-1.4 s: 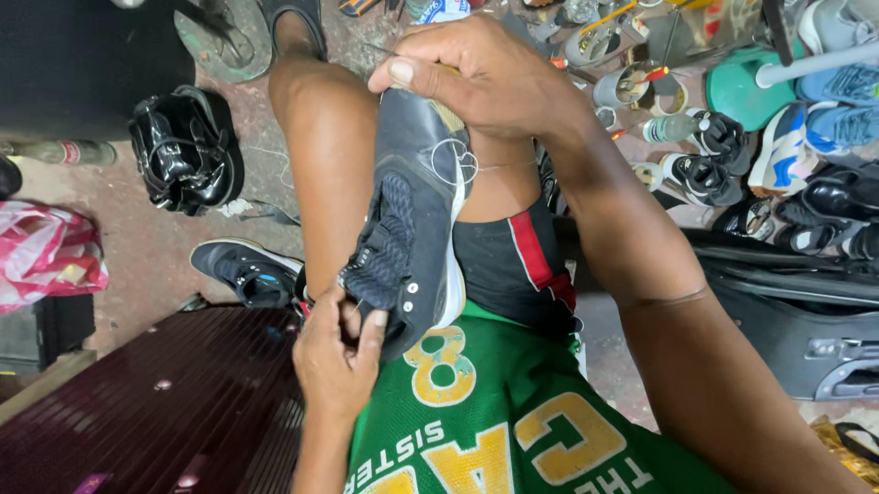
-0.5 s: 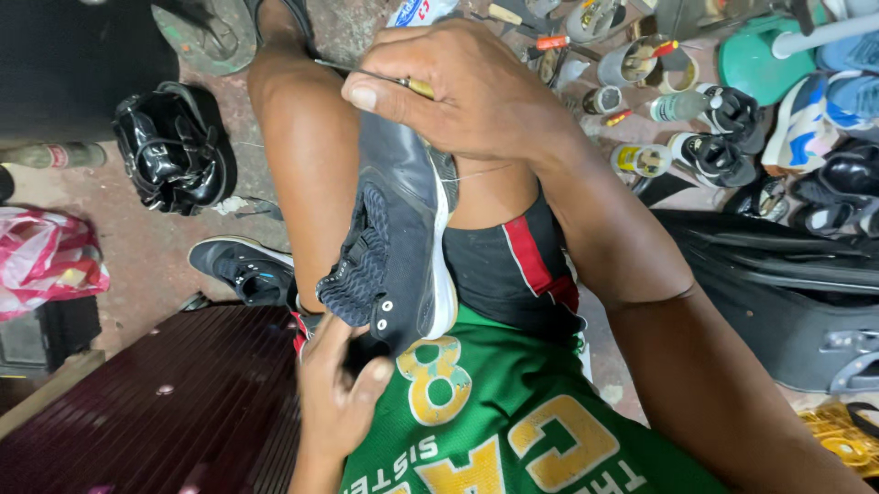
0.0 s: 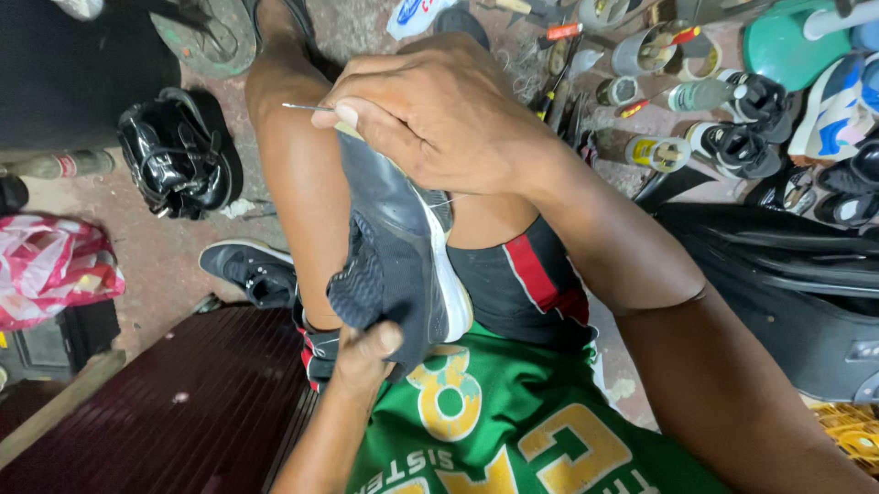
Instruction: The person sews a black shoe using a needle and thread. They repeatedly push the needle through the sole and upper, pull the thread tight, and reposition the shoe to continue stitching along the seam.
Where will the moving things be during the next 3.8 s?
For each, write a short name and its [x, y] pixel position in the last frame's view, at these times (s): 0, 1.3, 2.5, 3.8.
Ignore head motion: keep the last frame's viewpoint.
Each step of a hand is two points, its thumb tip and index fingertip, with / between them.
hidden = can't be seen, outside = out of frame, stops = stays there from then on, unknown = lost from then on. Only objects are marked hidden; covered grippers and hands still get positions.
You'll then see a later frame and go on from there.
black sneaker with white and tan sole: [397, 254] [375, 254] stops
wooden-handled stitching awl: [350, 115] [459, 211] [445, 211] [443, 211]
left hand: [391, 336]/[398, 275] [309, 289]/[352, 236] stops
right hand: [350, 117]/[340, 120] [462, 207]/[433, 195] [459, 223]/[418, 197] [444, 212]/[415, 195]

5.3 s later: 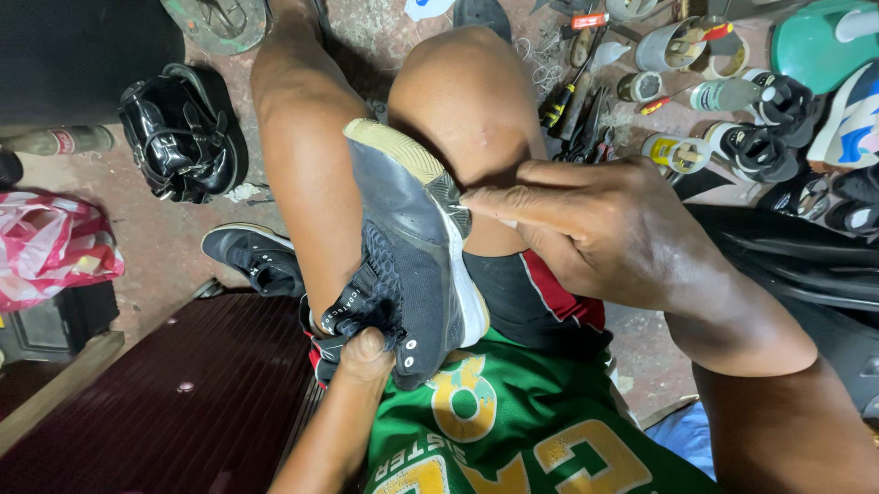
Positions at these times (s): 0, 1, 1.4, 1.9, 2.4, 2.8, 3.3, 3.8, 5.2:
wooden-handled stitching awl: [505, 220] [507, 220] hidden hidden hidden hidden [580, 265] stops
left hand: [363, 336]/[412, 281] [359, 334]/[414, 288] [396, 345]/[434, 302] [419, 340]/[440, 310] [430, 338]/[452, 312] [429, 334]/[453, 317] [357, 358]/[356, 338] [354, 350]/[346, 340] [383, 351]/[372, 345]
right hand: [519, 216]/[476, 197] [519, 231]/[479, 196] [517, 233]/[481, 199] [521, 230]/[485, 195] [492, 215]/[482, 198] [475, 219]/[457, 184] [530, 262]/[549, 171] [369, 379]/[359, 349] [429, 276]/[438, 263]

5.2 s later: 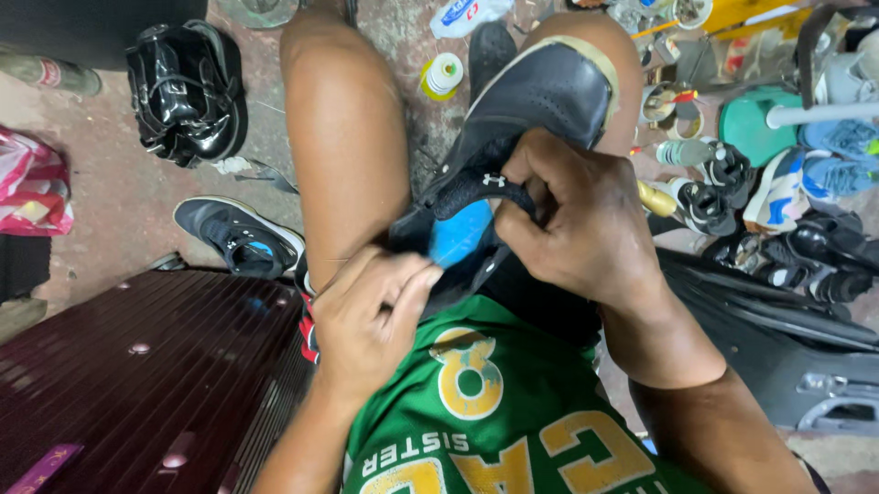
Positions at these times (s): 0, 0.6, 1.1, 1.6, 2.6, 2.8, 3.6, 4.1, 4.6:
black sneaker with white and tan sole: [497, 162] [496, 162] [450, 196] [463, 186] [438, 206] [434, 210] [435, 214] stops
wooden-handled stitching awl: [654, 199] [654, 199] [654, 199] [613, 182] hidden hidden [575, 148] [575, 140] [575, 131]
thin white thread: hidden [607, 162] [600, 159] [604, 165] hidden hidden [572, 138] [568, 132] [564, 126]
left hand: [434, 276]/[422, 270] [446, 261]/[445, 270] [461, 208]/[462, 205] [448, 199]/[452, 194] [416, 205]/[432, 192] [412, 208]/[430, 194] [409, 212]/[433, 196] stops
right hand: [503, 196]/[519, 179] [471, 251]/[483, 220] [584, 259]/[615, 191] [612, 191]/[611, 181] [564, 191]/[578, 161] [566, 172]/[567, 149] [557, 165]/[619, 145] [579, 163]/[578, 143] [558, 156]/[607, 134]

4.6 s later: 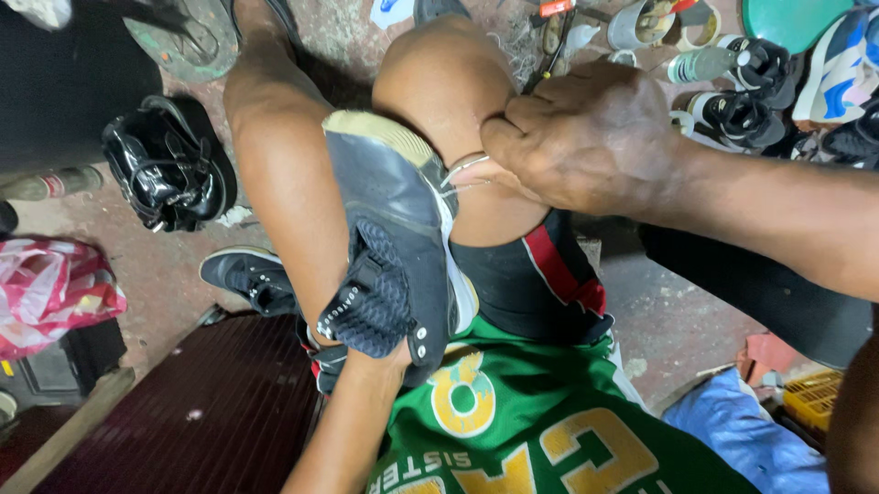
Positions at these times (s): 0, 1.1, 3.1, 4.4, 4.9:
black sneaker with white and tan sole: [396, 250] [430, 242] [410, 257] [387, 259] [380, 259]
wooden-handled stitching awl: [488, 158] [508, 174] hidden [479, 199] [464, 204]
thin white thread: [464, 166] [482, 177] [451, 197] [454, 174] [460, 166]
left hand: [374, 258]/[397, 232] [486, 209]/[477, 186] [475, 231]/[389, 94] [330, 361]/[331, 404] [329, 386]/[327, 427]
right hand: [476, 191]/[523, 152] [511, 181]/[557, 164] [708, 64]/[702, 22] [408, 239]/[423, 153] [412, 239]/[430, 155]

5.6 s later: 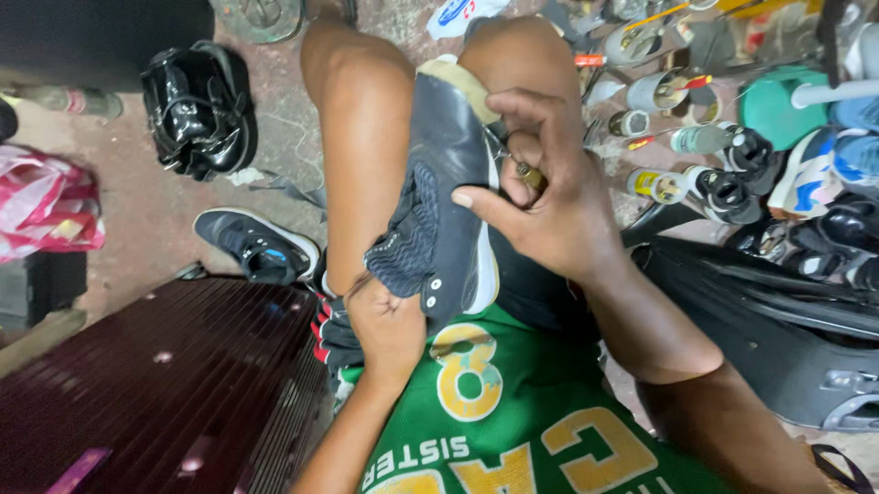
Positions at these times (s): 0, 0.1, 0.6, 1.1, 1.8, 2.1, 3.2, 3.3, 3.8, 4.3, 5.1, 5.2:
wooden-handled stitching awl: [527, 174] [530, 170] [529, 162] [524, 167] [532, 167] [527, 169] [523, 171] [525, 175] [542, 179] [545, 182] hidden hidden
thin white thread: [500, 154] [503, 155] [522, 140] [509, 148] [524, 153] [517, 148] [508, 161] [503, 163] [496, 175] [508, 172] [499, 173] hidden
left hand: [413, 268]/[407, 280] [411, 278]/[406, 287] [417, 304]/[416, 274] [421, 265]/[426, 269] [306, 339]/[313, 343] [414, 313]/[419, 279] [422, 261]/[427, 247] [419, 261]/[426, 245] [409, 262]/[416, 245] [410, 264]/[404, 242] [434, 260]/[433, 270] [437, 263]/[434, 275]
right hand: [466, 196]/[505, 107] [466, 191]/[504, 104] [465, 185]/[504, 103] [459, 192]/[499, 106] [467, 187]/[510, 114] [463, 189]/[500, 111] [464, 189]/[500, 116] [466, 191]/[499, 114] [490, 216]/[527, 89] [496, 195]/[522, 161] [547, 156]/[543, 169] [518, 163]/[523, 177]

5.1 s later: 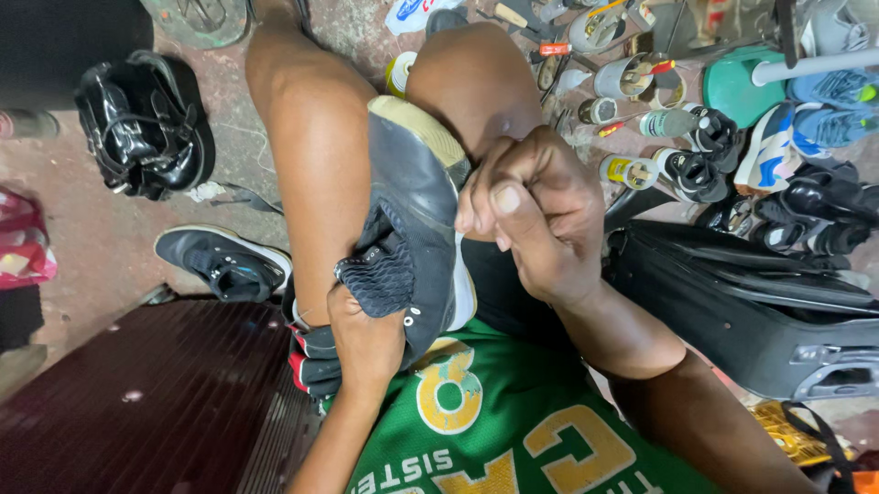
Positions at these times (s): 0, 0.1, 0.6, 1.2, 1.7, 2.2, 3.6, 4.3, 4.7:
black sneaker with white and tan sole: [412, 233] [412, 232] [402, 227] [413, 229] [408, 230] [409, 224] [400, 222] [401, 220] [395, 227]
wooden-handled stitching awl: hidden hidden hidden hidden [629, 96] [547, 173] hidden hidden [481, 163]
thin white thread: [464, 189] hidden hidden hidden [480, 114] [489, 95] stops
left hand: [406, 281]/[405, 291] [409, 282]/[406, 295] [399, 265]/[398, 268] [398, 276]/[406, 274] [346, 315]/[367, 231] [316, 307]/[363, 223] [389, 281]/[415, 249] [413, 281]/[426, 249] [325, 322]/[369, 259]
right hand: [508, 189]/[505, 199] [478, 197]/[485, 207] [361, 109]/[397, 127] [404, 59]/[443, 98] [674, 10]/[607, 61] [512, 161]/[499, 132] [500, 167]/[467, 142] [463, 163]/[449, 142] [475, 178]/[460, 158]

